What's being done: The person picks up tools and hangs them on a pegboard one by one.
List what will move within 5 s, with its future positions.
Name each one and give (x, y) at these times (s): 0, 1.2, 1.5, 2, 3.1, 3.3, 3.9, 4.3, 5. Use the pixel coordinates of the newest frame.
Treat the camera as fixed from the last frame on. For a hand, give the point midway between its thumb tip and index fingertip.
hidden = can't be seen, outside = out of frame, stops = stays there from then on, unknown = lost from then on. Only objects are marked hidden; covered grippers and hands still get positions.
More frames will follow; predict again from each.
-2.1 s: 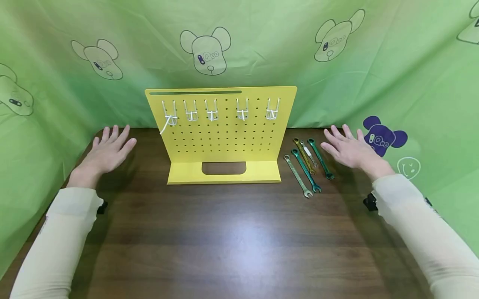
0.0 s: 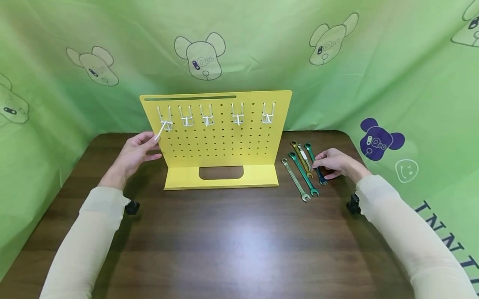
dark green wrench: (315, 164) (317, 164) (319, 164) (322, 160) (289, 156) (281, 154) (272, 146) (270, 145) (267, 141)
right hand: (325, 164) (327, 164) (329, 165) (329, 159) (298, 156) (291, 156) (283, 145) (282, 143) (278, 140)

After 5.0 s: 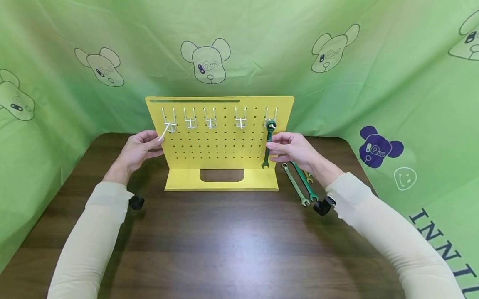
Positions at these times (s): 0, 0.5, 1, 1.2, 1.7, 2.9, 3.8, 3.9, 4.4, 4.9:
right hand: (280, 144) (279, 144) (279, 143) (279, 142) (280, 140) (317, 153) (317, 162) stops

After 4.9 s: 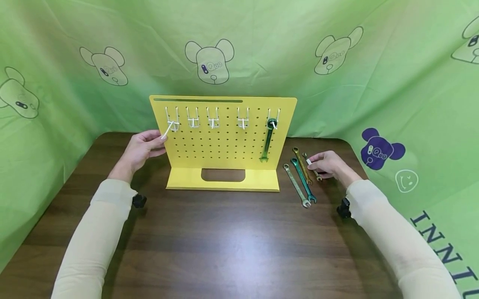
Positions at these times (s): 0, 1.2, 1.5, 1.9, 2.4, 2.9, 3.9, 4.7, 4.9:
small silver wrench with white label: (312, 167) (288, 165) (270, 163) (256, 158) (247, 152) (247, 149) (243, 143) (242, 137) (242, 138)
right hand: (321, 165) (297, 164) (281, 162) (268, 157) (258, 150) (259, 148) (255, 143) (254, 137) (254, 138)

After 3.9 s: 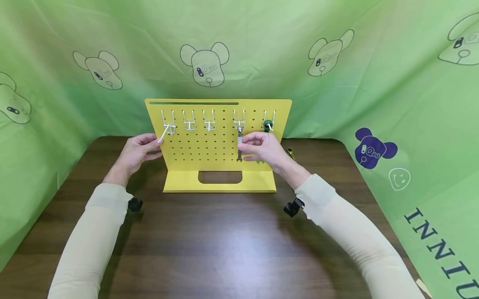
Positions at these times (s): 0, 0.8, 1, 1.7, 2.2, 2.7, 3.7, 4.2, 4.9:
small silver wrench with white label: (239, 145) (238, 139) (239, 139) (238, 135) stops
right hand: (251, 145) (249, 139) (250, 139) (257, 153) (305, 158) (311, 165) stops

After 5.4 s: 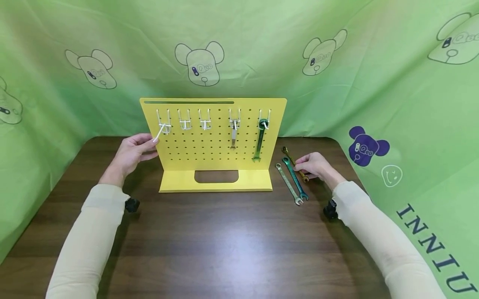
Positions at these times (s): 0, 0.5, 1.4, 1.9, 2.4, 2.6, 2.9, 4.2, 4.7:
gold wrench: (296, 164) (295, 158) (261, 181) (231, 177) (217, 168) (213, 163) (211, 158) (209, 146) (208, 143)
right hand: (307, 167) (306, 161) (268, 182) (240, 182) (225, 172) (222, 167) (220, 162) (221, 149) (220, 147)

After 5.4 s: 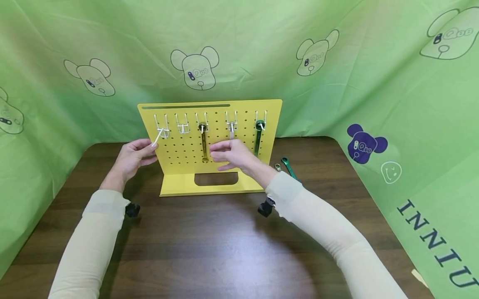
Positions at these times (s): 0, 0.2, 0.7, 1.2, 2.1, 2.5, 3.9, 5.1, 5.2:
teal wrench: (293, 178) (293, 178) (293, 178) (293, 178) (294, 177) (294, 177) (296, 173) (218, 170) (211, 170)
right hand: (223, 152) (235, 161) (297, 164) (307, 170) (304, 171) (304, 174) (306, 168) (228, 168) (221, 166)

